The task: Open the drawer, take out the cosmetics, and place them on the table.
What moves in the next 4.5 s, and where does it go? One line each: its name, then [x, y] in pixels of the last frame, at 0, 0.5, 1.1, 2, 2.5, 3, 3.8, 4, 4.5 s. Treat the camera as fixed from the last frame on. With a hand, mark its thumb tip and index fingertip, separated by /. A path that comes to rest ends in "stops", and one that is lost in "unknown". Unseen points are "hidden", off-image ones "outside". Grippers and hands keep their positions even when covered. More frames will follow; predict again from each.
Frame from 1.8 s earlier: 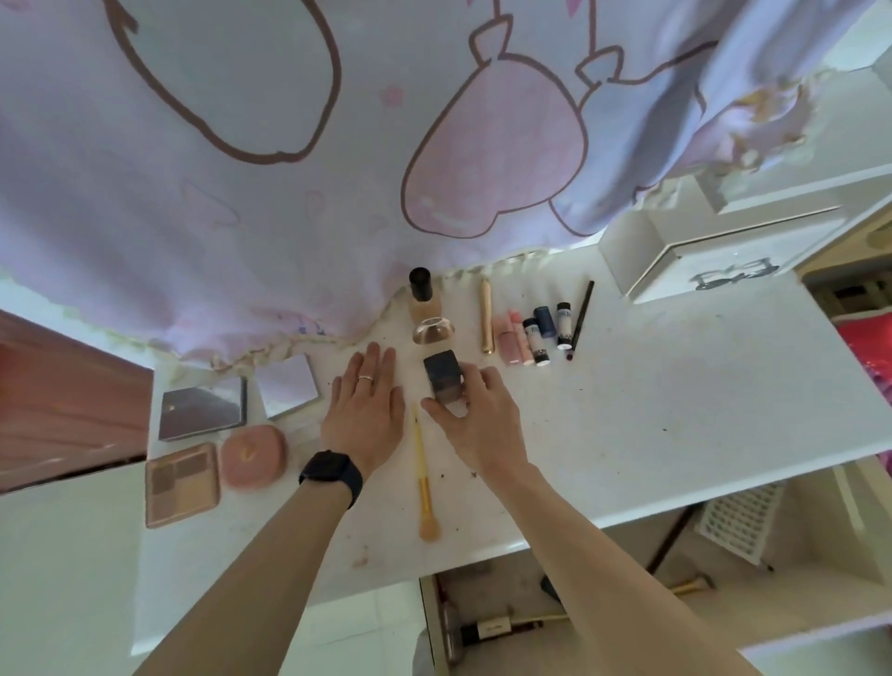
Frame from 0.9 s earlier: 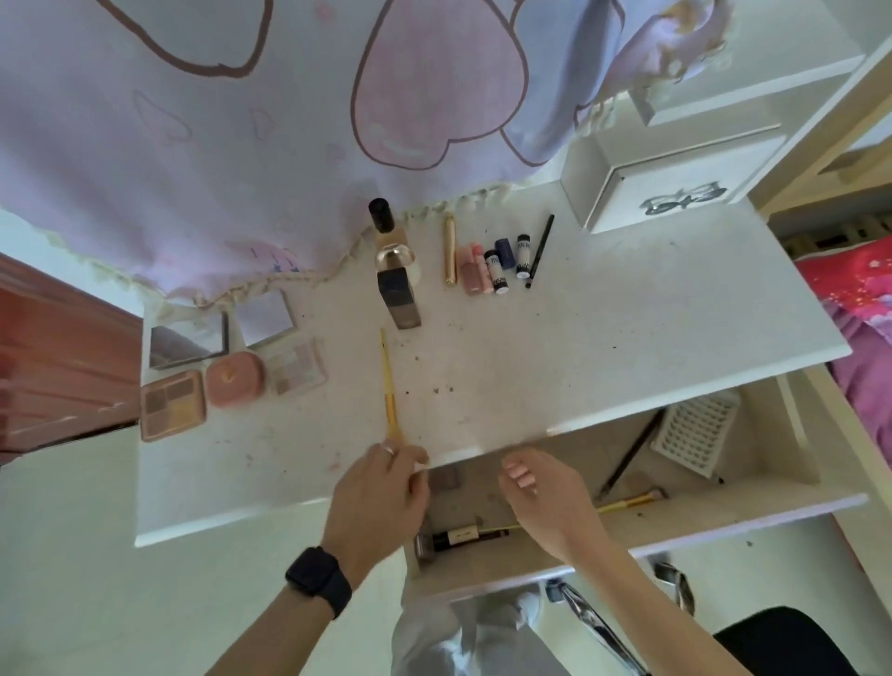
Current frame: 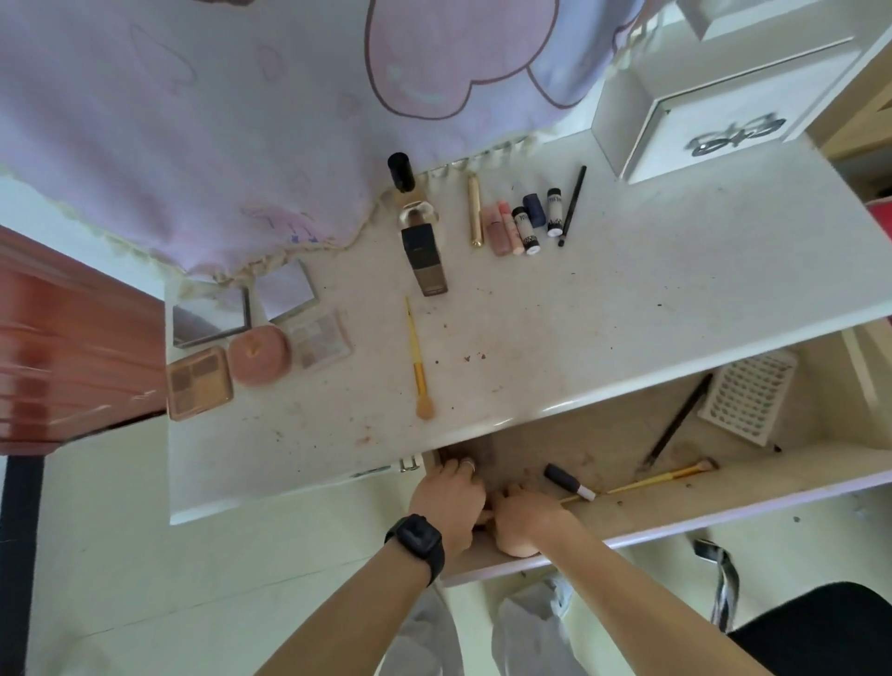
small square compact with white label: [457, 509] [455, 504] [234, 439] [204, 455] stops
beige concealer tube with black cap: [496, 503] [497, 494] [331, 404] [444, 370] [599, 195] [585, 202] [571, 200] stops
slim black eyeliner pen: [502, 506] [493, 502] [329, 410] [438, 377] [514, 277] [577, 195] [562, 208] stops
yellow makeup brush with dark bristles: [662, 477] [662, 477] [662, 477] [662, 477] [662, 477] [662, 477] [662, 477] [662, 477] [637, 478]
left hand: [464, 505]/[468, 479] [459, 522]/[468, 463] [228, 449]/[201, 417] [354, 407]/[338, 366] [541, 341]/[531, 287] [539, 343]/[528, 290] [559, 386]/[560, 349] [592, 506]/[616, 499] [554, 489]/[553, 480]
right hand: [492, 515]/[499, 501] [519, 514]/[522, 507] [335, 422]/[336, 436] [441, 394]/[433, 398] [609, 212]/[611, 219] [568, 207]/[594, 195] [697, 425]/[693, 411] [699, 482]/[689, 482] [652, 482]/[640, 465]

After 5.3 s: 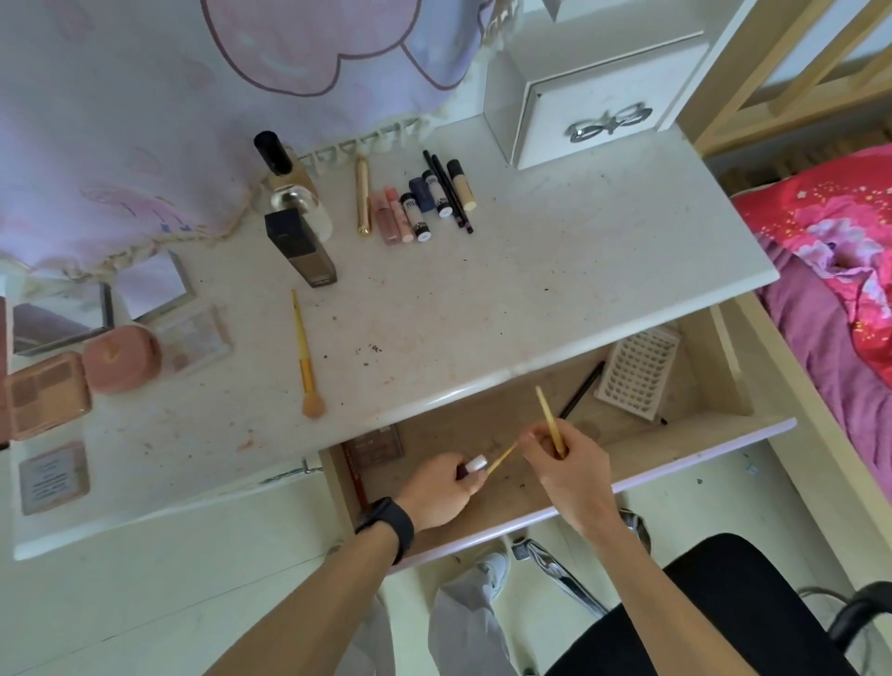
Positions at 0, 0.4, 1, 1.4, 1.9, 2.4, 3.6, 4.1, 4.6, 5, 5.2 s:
yellow makeup brush with dark bristles: [553, 429] [529, 424] [326, 344] [302, 340] [301, 359] [300, 347] stops
thin yellow makeup brush: [500, 459] [483, 446] [325, 315] [312, 321] [297, 343] [290, 342] stops
navy tube with pale cap: [470, 467] [447, 437] [242, 380] [235, 386] [245, 384] [254, 375] [445, 219] [444, 244] stops
left hand: [483, 469]/[465, 492] [470, 437]/[469, 452] [252, 386]/[247, 381] [250, 384]/[243, 368] [244, 381]/[245, 367] [242, 369]/[246, 352] [443, 229]/[445, 215] [449, 219]/[431, 212] [497, 310]/[497, 292] [572, 440]/[562, 416] [564, 429]/[555, 401]
right hand: [522, 438]/[523, 444] [482, 425]/[473, 438] [322, 355]/[331, 328] [304, 358]/[305, 335] [299, 360]/[298, 341] [309, 363]/[310, 341] [502, 312]/[531, 267] [501, 314]/[531, 268] [545, 337]/[548, 307] [642, 418]/[659, 400] [615, 384]/[678, 383]

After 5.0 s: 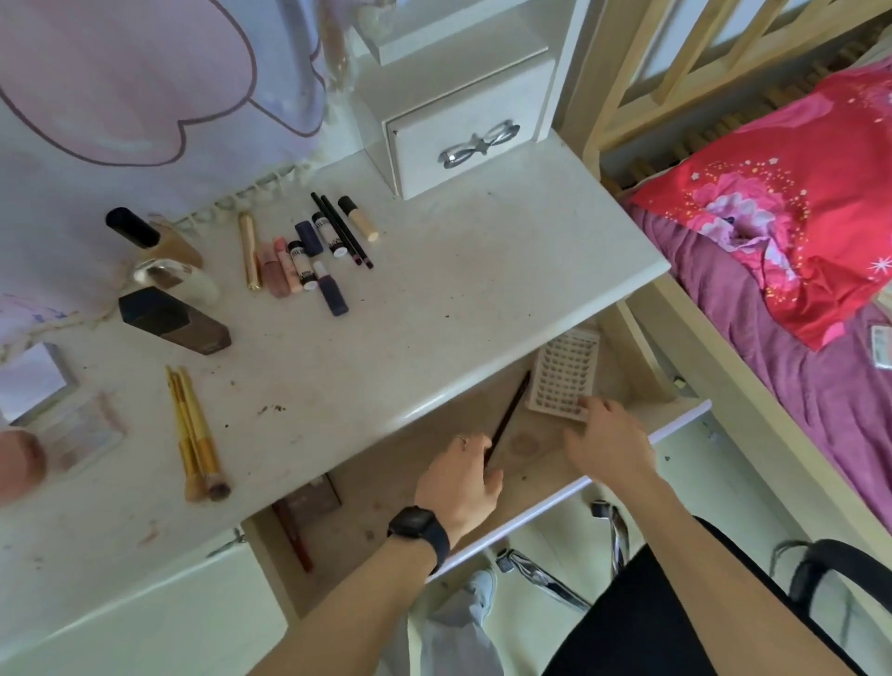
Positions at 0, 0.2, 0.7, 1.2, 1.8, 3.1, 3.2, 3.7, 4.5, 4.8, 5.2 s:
long black eyebrow pencil: [507, 417] [514, 405] [500, 420] [448, 313] [434, 298] [370, 230] [370, 228] [380, 231] stops
false eyelash tray: [564, 374] [564, 370] [569, 387] [620, 312] [532, 208] [526, 203] stops
small black brush with gold ferrule: hidden hidden hidden [571, 398] [571, 398] [571, 398] [571, 398] [548, 397] [441, 478] [438, 474] [425, 485]
dark brown eyeshadow palette: [312, 500] [312, 500] [312, 500] [312, 500] [312, 500] [312, 500] [312, 500] [312, 500] [316, 490] [348, 498] [340, 539]
left hand: [500, 463]/[490, 438] [498, 448]/[488, 420] [488, 460]/[483, 437] [444, 349]/[442, 336] [426, 328]/[420, 321] [389, 235]/[347, 214] [401, 248]/[375, 237] [428, 442]/[416, 372] [366, 505]/[298, 486] [374, 507]/[328, 496] [359, 565]/[325, 516]
right hand: [568, 426]/[584, 403] [541, 394]/[604, 381] [561, 390]/[580, 394] [624, 324]/[621, 325] [521, 219]/[594, 218] [460, 286]/[482, 258] [467, 287]/[481, 264] [568, 425]/[574, 403] [454, 486]/[461, 489] [457, 484]/[463, 487] [439, 491]/[442, 508]

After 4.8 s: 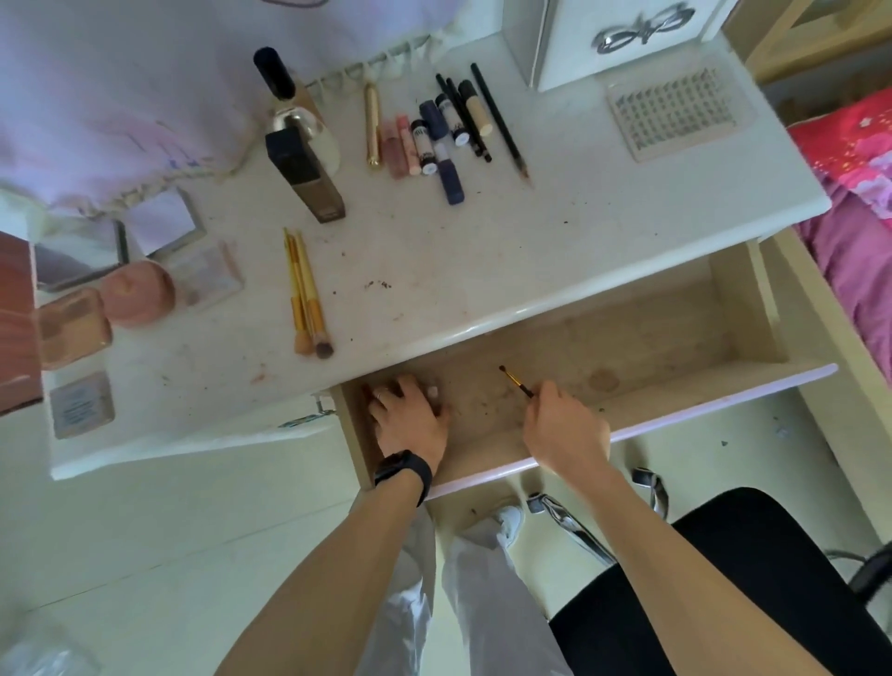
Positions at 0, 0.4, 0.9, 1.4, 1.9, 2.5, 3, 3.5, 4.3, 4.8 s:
small black brush with gold ferrule: [520, 385] [512, 387] [410, 212] [369, 154] stops
dark brown eyeshadow palette: [422, 394] [417, 420] [233, 308] [170, 303] [159, 369] stops
red lip pencil: [372, 418] [372, 418] [372, 418] [372, 418] [372, 418] [374, 410] [376, 403] [431, 410] [425, 401] [438, 405]
peach cosmetic tube: hidden hidden hidden hidden hidden hidden [496, 329] [496, 329] [478, 328] [480, 366]
wide wooden drawer with white front: [585, 379] [585, 379] [585, 379] [585, 379] [585, 379] [585, 379] [574, 393] [571, 391] stops
left hand: [449, 406]/[406, 387] [442, 443]/[411, 397] [273, 321]/[239, 286] [209, 316]/[167, 284] [179, 370]/[137, 357] [358, 418]/[356, 395] [409, 438]/[374, 396] [421, 419]/[415, 410] [409, 421]/[413, 403] [430, 425]/[426, 407]
right hand: [537, 398]/[541, 404] [524, 396]/[524, 413] [416, 237]/[413, 221] [364, 184]/[377, 180] [344, 312]/[363, 278] [472, 411]/[474, 394] [473, 474]/[500, 459] [504, 445]/[518, 482] [504, 372]/[494, 311] [508, 392]/[513, 365]

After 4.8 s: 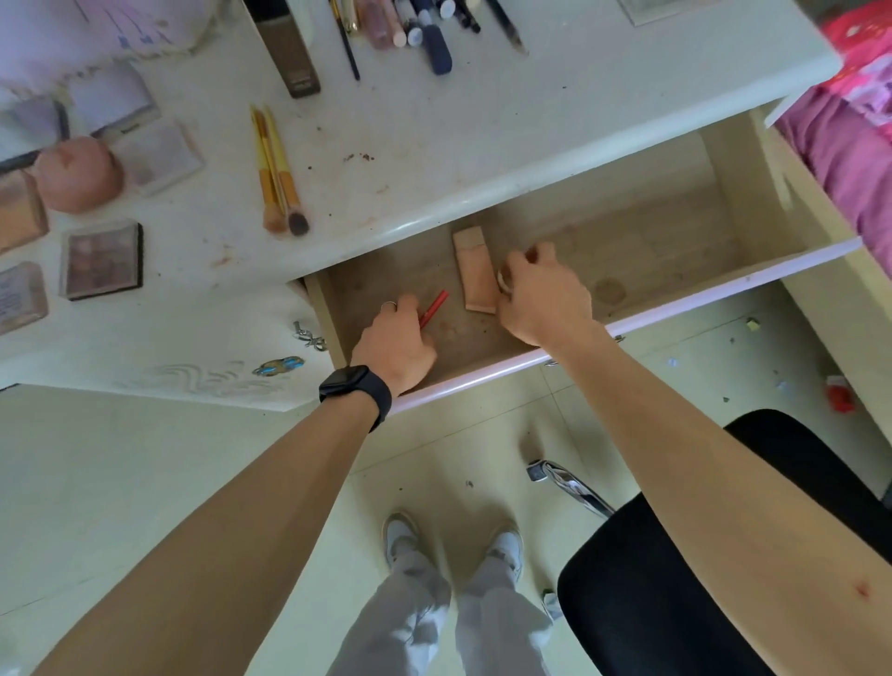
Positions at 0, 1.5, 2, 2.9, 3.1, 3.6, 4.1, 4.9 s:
red lip pencil: [431, 311] [409, 303] [406, 292] [392, 67] [401, 22] outside [445, 12] [443, 15]
peach cosmetic tube: [475, 269] [478, 284] [479, 281] [531, 36] [530, 14] [536, 28] [537, 35] [297, 74]
small round white-rimmed jar: [506, 279] [471, 310] [488, 294] [551, 61] [541, 42] [546, 63] [554, 63] [418, 102]
left hand: [423, 334]/[417, 317] [403, 318]/[404, 307] [395, 311]/[398, 299] [392, 43]/[379, 34] outside outside outside [312, 94]/[311, 90]
right hand: [509, 294]/[511, 268] [465, 315]/[494, 294] [474, 292]/[474, 301] [532, 58]/[514, 66] [527, 35]/[519, 36] [530, 57]/[523, 58] [540, 60]/[530, 68] [412, 91]/[423, 87]

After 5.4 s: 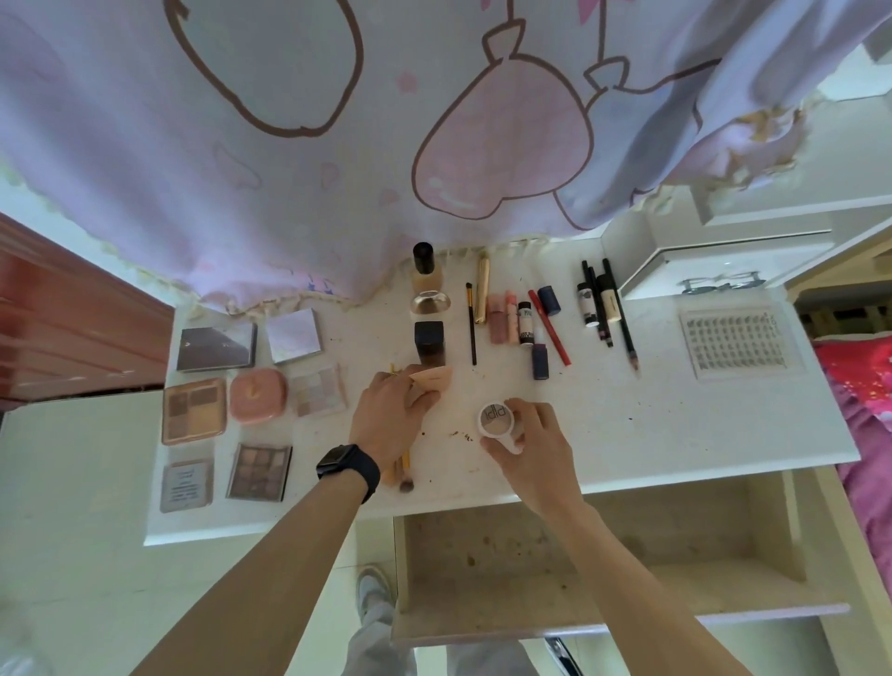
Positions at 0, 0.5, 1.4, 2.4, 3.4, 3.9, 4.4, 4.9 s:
small round white-rimmed jar: [496, 420] [360, 444] [334, 441] stops
wide wooden drawer with white front: [606, 562] [606, 562] [606, 562] [606, 562] [617, 538] [613, 532] [625, 501] [628, 484]
left hand: [432, 389]/[426, 371] [297, 447]/[300, 422] [287, 472]/[270, 445] [430, 500]/[434, 446] [483, 498]/[528, 468] [484, 498]/[527, 467] [497, 507]/[526, 469] [500, 518]/[521, 473]
right hand: [481, 440]/[505, 405] [350, 470]/[372, 429] [332, 467]/[359, 442] [561, 537]/[593, 520] [594, 579]/[671, 578] [617, 576]/[623, 573] [603, 523]/[590, 523] [606, 498]/[584, 486]

